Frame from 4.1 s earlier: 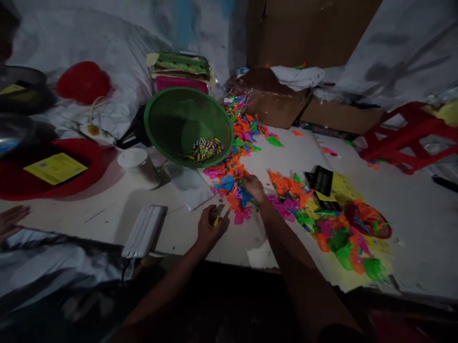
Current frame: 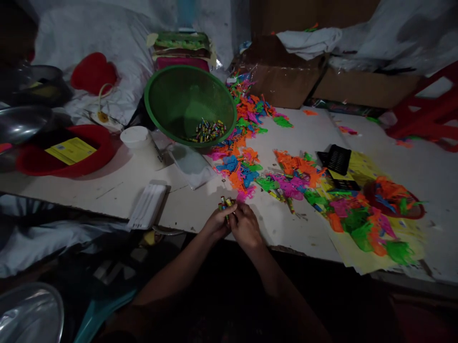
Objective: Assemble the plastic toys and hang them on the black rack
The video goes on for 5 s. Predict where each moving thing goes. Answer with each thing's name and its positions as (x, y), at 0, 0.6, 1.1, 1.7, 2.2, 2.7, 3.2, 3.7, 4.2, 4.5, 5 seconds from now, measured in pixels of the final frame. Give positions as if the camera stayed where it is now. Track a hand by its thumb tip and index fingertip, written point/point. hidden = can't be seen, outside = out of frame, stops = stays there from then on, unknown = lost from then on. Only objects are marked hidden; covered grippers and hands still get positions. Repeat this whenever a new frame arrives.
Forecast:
bunch of small multicolored cylinders: (226, 205) (222, 210) (229, 210) (232, 211) (233, 219) (223, 202) (217, 199) (221, 201) (231, 209) (235, 215) (231, 212)
pink plastic toy gun: (245, 193) (244, 194) (258, 198) (253, 203) (253, 209) (273, 200) (292, 191) stops
orange plastic toy gun: hidden (238, 181) (238, 181) (238, 181) (238, 181) (238, 181) (249, 189) (248, 202) (267, 202) (255, 204) (254, 213)
left hand: (238, 205)/(237, 204) (235, 212)/(234, 209) (243, 213)/(238, 212) (246, 213)/(240, 210) (244, 220)/(241, 212) (238, 205)/(234, 204) (230, 198)/(228, 197) (236, 200)/(233, 200) (245, 212)/(243, 209) (248, 216)/(246, 210) (246, 212)/(247, 213)
right hand: (234, 212)/(230, 203) (242, 194)/(250, 185) (252, 203)/(259, 204) (253, 206)/(253, 203) (248, 215)/(245, 212) unknown

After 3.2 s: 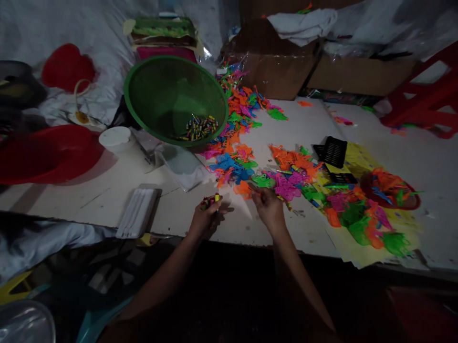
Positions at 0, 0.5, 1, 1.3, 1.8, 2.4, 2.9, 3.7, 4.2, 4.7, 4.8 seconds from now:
bunch of small multicolored cylinders: (211, 201) (215, 203) (225, 212) (230, 218) (226, 215) (231, 217) (233, 222) (223, 209) stops
orange plastic toy gun: (244, 190) (242, 205) (262, 205) (249, 207) (249, 217) (261, 214) (264, 218) (281, 171) stops
left hand: (224, 200)/(223, 198) (230, 203)/(228, 202) (240, 215)/(238, 211) (244, 219)/(241, 212) (241, 215)/(242, 215) (246, 221)/(244, 212) (248, 228)/(247, 221) (229, 212)/(225, 201) (229, 209)/(226, 205) stops
right hand: (252, 193)/(251, 192) (262, 213)/(257, 204) (261, 204)/(259, 202) (254, 202)/(249, 202) (242, 231)/(244, 206) (253, 208)/(255, 210) (256, 210)/(259, 216) (265, 191)/(283, 176) (283, 182)/(301, 173) (330, 191)/(325, 192) (335, 192)/(329, 193)

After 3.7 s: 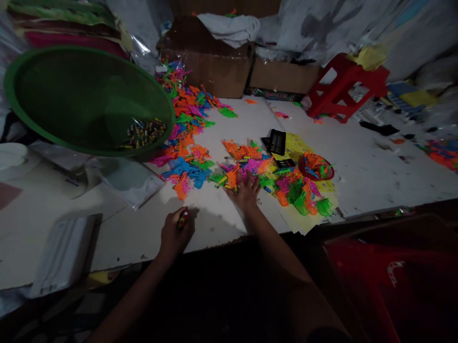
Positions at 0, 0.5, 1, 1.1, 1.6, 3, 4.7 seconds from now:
bunch of small multicolored cylinders: (183, 218) (179, 218) (181, 218) (180, 219) (169, 215) (177, 220) (147, 237)
handful of colorful plastic toys: (187, 173) (187, 173) (187, 173) (187, 173) (181, 175) (187, 188) (187, 188)
left hand: (190, 220)/(186, 209) (190, 217)/(187, 213) (190, 217)/(186, 213) (189, 217)/(186, 213) (179, 214)/(174, 208) (188, 216)/(181, 213) (162, 234)/(156, 233)
right hand: (224, 190)/(238, 172) (240, 178)/(253, 166) (278, 178)/(274, 179) (281, 178)/(278, 179) (180, 183)/(187, 167) (335, 156)/(331, 158) (289, 181)/(283, 178)

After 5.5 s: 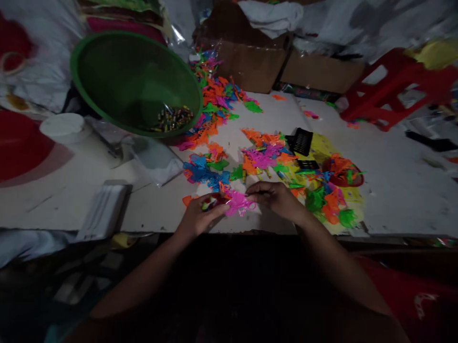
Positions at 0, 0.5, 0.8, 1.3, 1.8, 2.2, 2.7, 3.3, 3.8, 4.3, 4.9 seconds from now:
bunch of small multicolored cylinders: (210, 203) (205, 211) (203, 217) (205, 217) (204, 216) (205, 216) (203, 215) (205, 216) (193, 209) (211, 210) (188, 200)
pink plastic toy gun: (238, 202) (218, 221) (217, 226) (217, 227) (215, 222) (216, 223) (214, 222) (218, 222) (207, 211) (231, 211) (361, 175)
left hand: (229, 207)/(225, 204) (224, 217)/(211, 224) (222, 222)/(214, 225) (225, 224)/(217, 225) (224, 219)/(215, 223) (223, 219)/(216, 223) (222, 219)/(214, 223) (225, 221)/(216, 224) (213, 213)/(209, 211) (230, 211)/(224, 214) (198, 203)/(192, 196)
right hand: (248, 197)/(246, 195) (231, 211)/(234, 221) (234, 217)/(239, 227) (229, 220)/(229, 221) (233, 218)/(233, 218) (229, 219)/(230, 221) (234, 214)/(230, 213) (233, 211)/(237, 221) (242, 206)/(248, 217) (240, 212)/(238, 214) (375, 167)/(369, 178)

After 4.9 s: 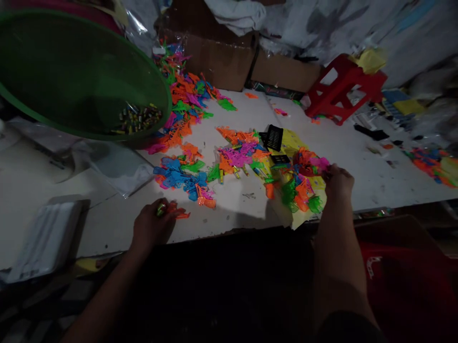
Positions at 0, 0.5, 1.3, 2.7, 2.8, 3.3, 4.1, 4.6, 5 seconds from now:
bunch of small multicolored cylinders: (162, 209) (162, 210) (163, 220) (178, 238) (178, 239) (178, 241) (178, 233) (177, 233) (178, 227)
pink plastic toy gun: (321, 166) (307, 169) stops
orange plastic toy gun: (177, 212) (173, 212) (184, 222) (185, 256) (184, 257) (182, 260) (185, 246) (183, 248) (185, 243)
left hand: (174, 210)/(166, 203) (173, 214)/(167, 205) (181, 222)/(178, 216) (195, 247)/(194, 243) (196, 248)/(193, 245) (194, 250)/(190, 248) (195, 236)/(192, 236) (196, 238)/(194, 237) (196, 232)/(191, 230)
right hand: (332, 158)/(329, 168) (277, 167)/(272, 166) (200, 213)/(204, 208) (200, 224)/(205, 216) (200, 226)/(203, 217) (197, 242)/(196, 229) (197, 218)/(203, 210) (195, 224)/(201, 209) (195, 232)/(200, 217)

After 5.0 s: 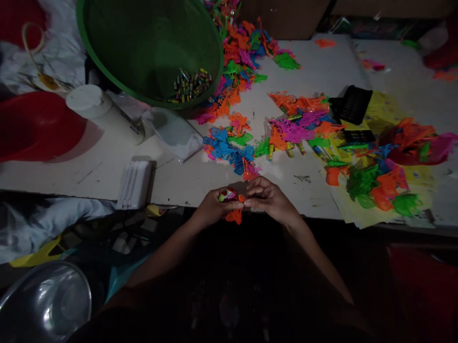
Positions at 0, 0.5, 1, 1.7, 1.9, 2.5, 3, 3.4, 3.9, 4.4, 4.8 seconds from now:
bunch of small multicolored cylinders: (227, 195) (228, 188) (222, 189) (222, 187) (226, 189) (230, 192) (227, 194) (227, 195) (234, 197) (220, 186) (228, 189)
orange plastic toy gun: (235, 212) (240, 200) (242, 195) (250, 186) (252, 191) (253, 213) (257, 194) (255, 195) (255, 190) (294, 156) (294, 156)
orange and pink toy gun: (250, 171) (250, 171) (250, 171) (250, 171) (250, 171) (250, 171) (250, 171) (250, 171) (250, 171) (257, 166) (257, 178)
left hand: (245, 204)/(238, 202) (246, 192)/(240, 192) (241, 193)/(235, 193) (237, 185)/(236, 187) (242, 189)/(241, 189) (248, 201)/(252, 197) (244, 197)/(242, 192) (245, 199)/(239, 197) (247, 200)/(244, 194) (232, 184)/(231, 180) (240, 186)/(245, 182)
right hand: (244, 203)/(249, 191) (246, 200)/(249, 186) (246, 197)/(243, 198) (251, 194)/(248, 194) (243, 204)/(240, 191) (250, 223)/(245, 204) (258, 189)/(253, 188) (256, 190)/(252, 190) (262, 181)/(259, 185) (249, 171)/(256, 177) (255, 178)/(259, 166)

